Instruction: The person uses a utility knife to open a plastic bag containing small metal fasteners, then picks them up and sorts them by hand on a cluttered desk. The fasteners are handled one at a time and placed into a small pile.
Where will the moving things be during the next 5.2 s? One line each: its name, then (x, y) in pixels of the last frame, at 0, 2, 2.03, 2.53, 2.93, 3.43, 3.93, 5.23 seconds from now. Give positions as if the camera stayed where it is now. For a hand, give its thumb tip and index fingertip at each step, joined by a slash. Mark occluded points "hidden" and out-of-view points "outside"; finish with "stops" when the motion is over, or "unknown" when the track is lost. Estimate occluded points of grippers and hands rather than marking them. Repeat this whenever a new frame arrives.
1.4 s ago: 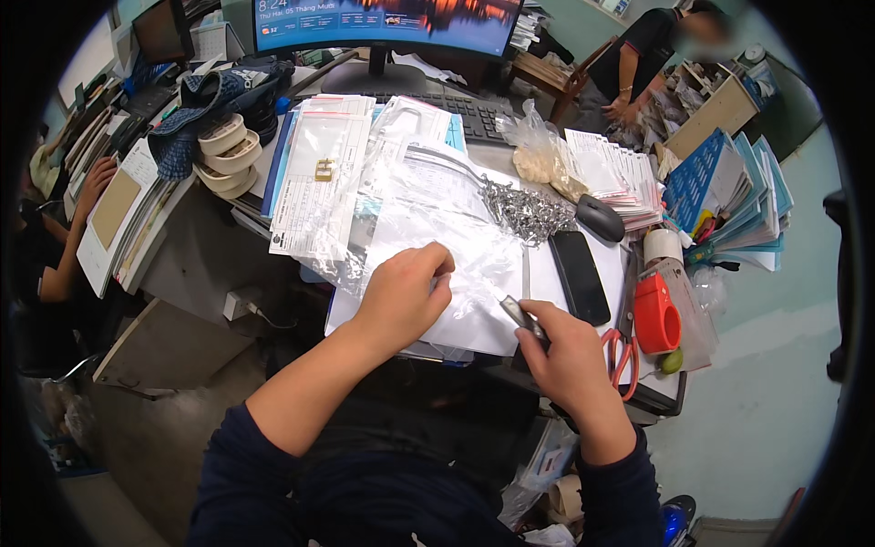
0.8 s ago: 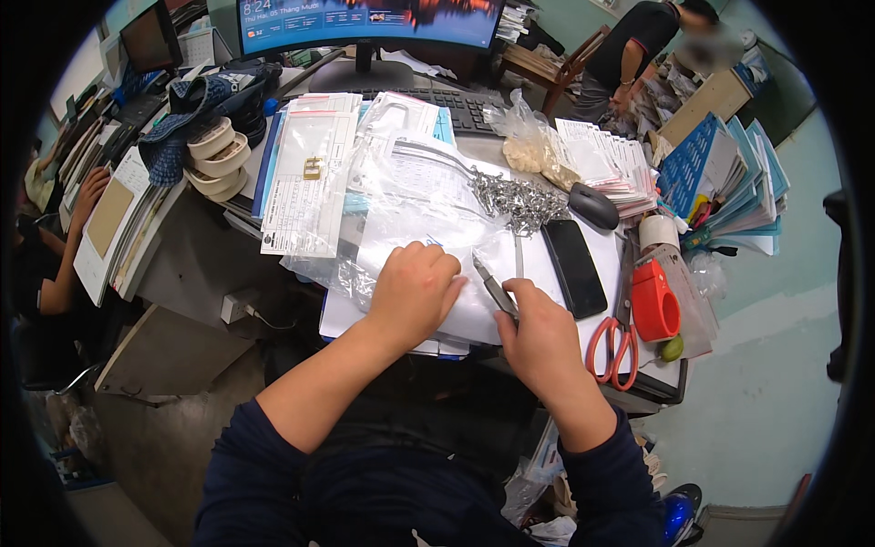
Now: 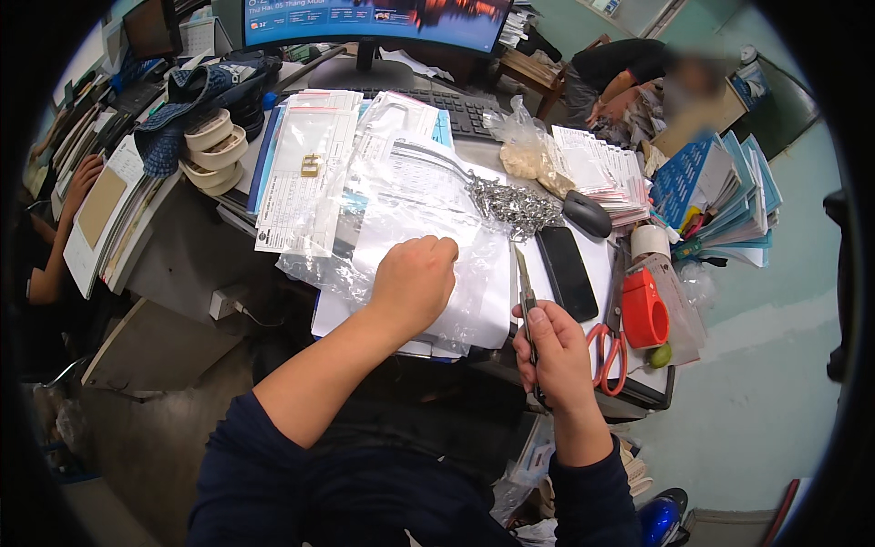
utility knife: (529, 321) (534, 284) (535, 284) (554, 267) (608, 343) (644, 297) (653, 304) (606, 276)
large clear plastic bag with blue writing: (417, 267) (442, 277) (441, 276) (445, 290) (431, 274) (433, 242) (407, 248) (398, 259)
left hand: (452, 266)/(449, 262) (504, 250)/(509, 149) (505, 246)/(504, 169) (539, 228)/(528, 235) (489, 186)/(476, 200) (501, 161)/(488, 167) (468, 214)/(471, 215) (418, 234)/(416, 233)
right hand: (533, 311)/(514, 316) (522, 301)/(529, 275) (522, 297)/(526, 275) (536, 273)/(520, 267) (625, 295)/(614, 291) (654, 277)/(626, 252) (670, 283)/(629, 272) (611, 281)/(613, 275)

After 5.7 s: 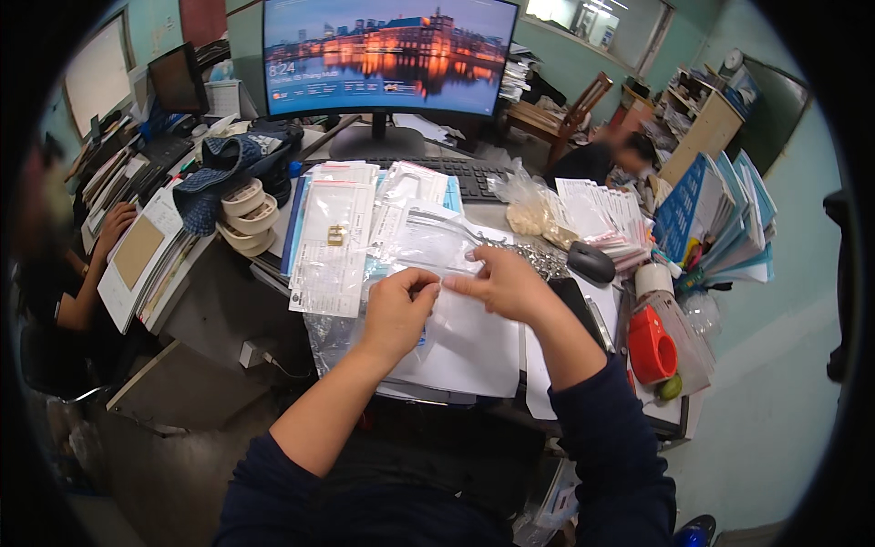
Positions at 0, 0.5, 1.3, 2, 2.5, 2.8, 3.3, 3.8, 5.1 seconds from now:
large clear plastic bag with blue writing: (417, 317) (424, 314) (416, 299) (414, 315) (412, 229) (412, 237) (427, 247) stops
paper form with bagged gold buckle: (330, 246) (330, 246) (313, 243) (302, 252) stops
handful of small metal fasteners: hidden hidden hidden (529, 250) (552, 253) (538, 265) (523, 263) (476, 311) (461, 371)
left hand: (433, 287)/(432, 284) (434, 280)/(436, 279) (428, 245)/(412, 245) (437, 277)/(434, 266) (455, 223)/(448, 214) (482, 234)/(475, 233) (475, 233)/(508, 240) (450, 278)/(495, 266) (411, 322)/(490, 327)
right hand: (451, 275)/(473, 266) (465, 266)/(469, 251) (475, 290)/(477, 287) (526, 251)/(526, 251) (562, 235)/(557, 243) (539, 243)/(535, 251) (520, 239)/(506, 246) (521, 275)/(506, 267) (512, 333)/(514, 330)

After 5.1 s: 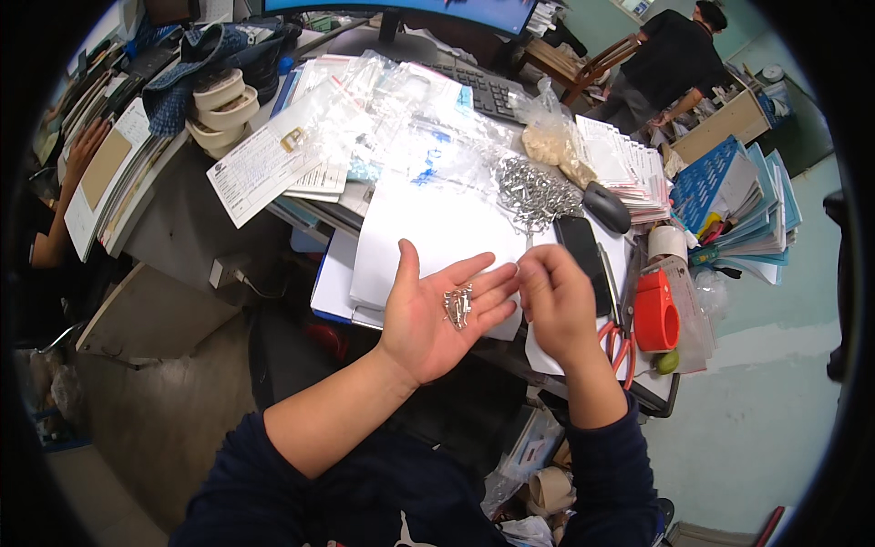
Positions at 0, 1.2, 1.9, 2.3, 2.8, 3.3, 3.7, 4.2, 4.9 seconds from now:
handful of small metal fasteners: (457, 305) (472, 277) (477, 289) (473, 284) (475, 288) (476, 291) (478, 292) stops
left hand: (403, 240)/(495, 258) (412, 215)/(504, 225) (414, 230)/(508, 232) (414, 227)/(506, 229) (418, 228)/(507, 234) (415, 230)/(509, 236) unknown
right hand: (521, 268)/(523, 265) (521, 264)/(514, 265) (513, 281)/(509, 285) (553, 273)/(545, 287) (506, 279)/(509, 281) (498, 284)/(497, 283) (488, 290)/(489, 291) (512, 276)/(511, 283) (506, 282)/(504, 273)

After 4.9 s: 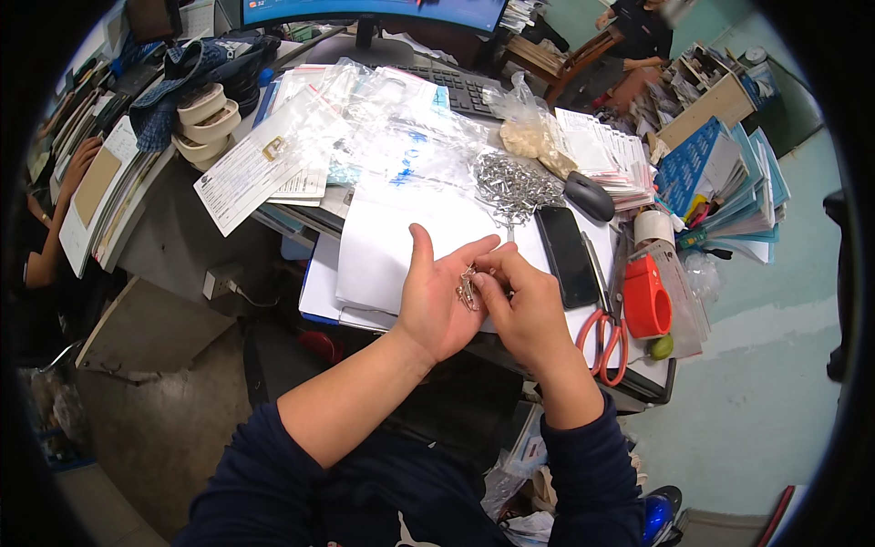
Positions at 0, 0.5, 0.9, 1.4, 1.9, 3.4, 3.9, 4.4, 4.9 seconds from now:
handful of small metal fasteners: (466, 289) (434, 272) (421, 268) (432, 271) (466, 280) (459, 275) (468, 285) (471, 282) (525, 270)
left hand: (411, 225)/(502, 239) (384, 213)/(466, 219) (371, 210)/(455, 213) (381, 212)/(466, 219) (390, 226)/(496, 220) (386, 225)/(491, 218) (394, 235)/(496, 227) (398, 231)/(500, 229) (399, 220)/(481, 228)
right hand: (486, 276)/(484, 267) (521, 251)/(520, 250) (535, 262)/(526, 251) (559, 242)/(546, 236) (481, 304)/(490, 287) (480, 297)/(484, 281) (477, 293)/(485, 281) (486, 293)/(491, 278) (534, 271)/(539, 266)

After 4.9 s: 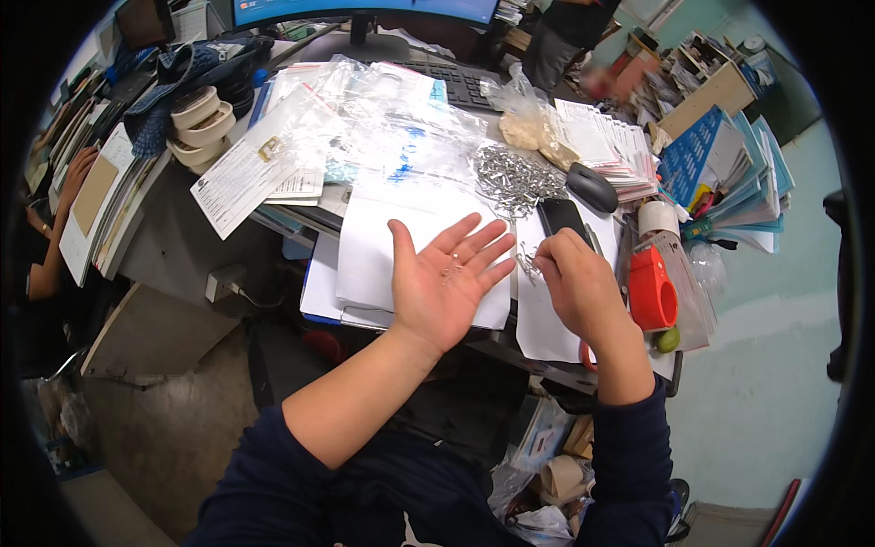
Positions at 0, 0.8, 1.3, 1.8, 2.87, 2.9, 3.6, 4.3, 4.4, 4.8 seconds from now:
large clear plastic bag with blue writing: (405, 155) (405, 155) (405, 155) (390, 162) (314, 223) stops
handful of small metal fasteners: (529, 264) (518, 257) (514, 249) (524, 257) (451, 182) (454, 186) (426, 186) hidden hidden hidden
small clear zip bag: hidden hidden hidden (450, 215) (421, 189) (425, 193) (422, 208) (423, 218) (425, 223) (428, 228)
left hand: (399, 216)/(483, 222) (552, 208)/(518, 231) (452, 139)/(429, 137) (455, 197)/(436, 180) (411, 172)/(401, 178) (415, 176)/(404, 182) (415, 164)/(415, 170) (423, 175)/(421, 180) (426, 181)/(424, 185) (432, 189)/(430, 193)
right hand: (537, 265)/(543, 260) (532, 255)/(532, 246) (515, 258)/(522, 250) (529, 258)/(529, 251) (446, 154)/(442, 156) (451, 155)/(447, 155) (431, 167)/(428, 173) (543, 260)/(553, 259) (533, 264)/(544, 257) (534, 265)/(537, 260)

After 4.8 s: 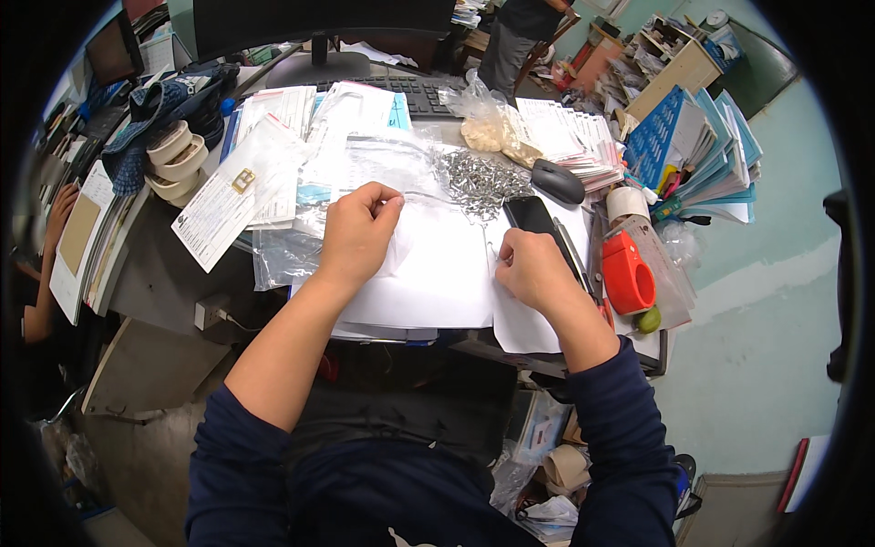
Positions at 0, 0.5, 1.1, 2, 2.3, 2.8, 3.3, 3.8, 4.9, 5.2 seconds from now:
small clear zip bag: (398, 239) (399, 235) (388, 233) (385, 237) (381, 230) stops
pinch of small metal fasteners: hidden hidden hidden hidden hidden (484, 196) (503, 181) stops
left hand: (398, 201)/(396, 205) (398, 199)/(397, 205) (386, 195)/(389, 203) (385, 194)/(385, 201) (370, 189)/(370, 197) (375, 183)/(377, 190) stops
right hand: (505, 263)/(508, 258) (511, 268)/(512, 262) (390, 197)/(393, 199) (470, 230)/(477, 232) (400, 209)/(400, 197) (485, 194)/(487, 183) (500, 176)/(496, 180) (504, 167)/(495, 173) (500, 180)/(500, 182) (504, 177)/(506, 179)

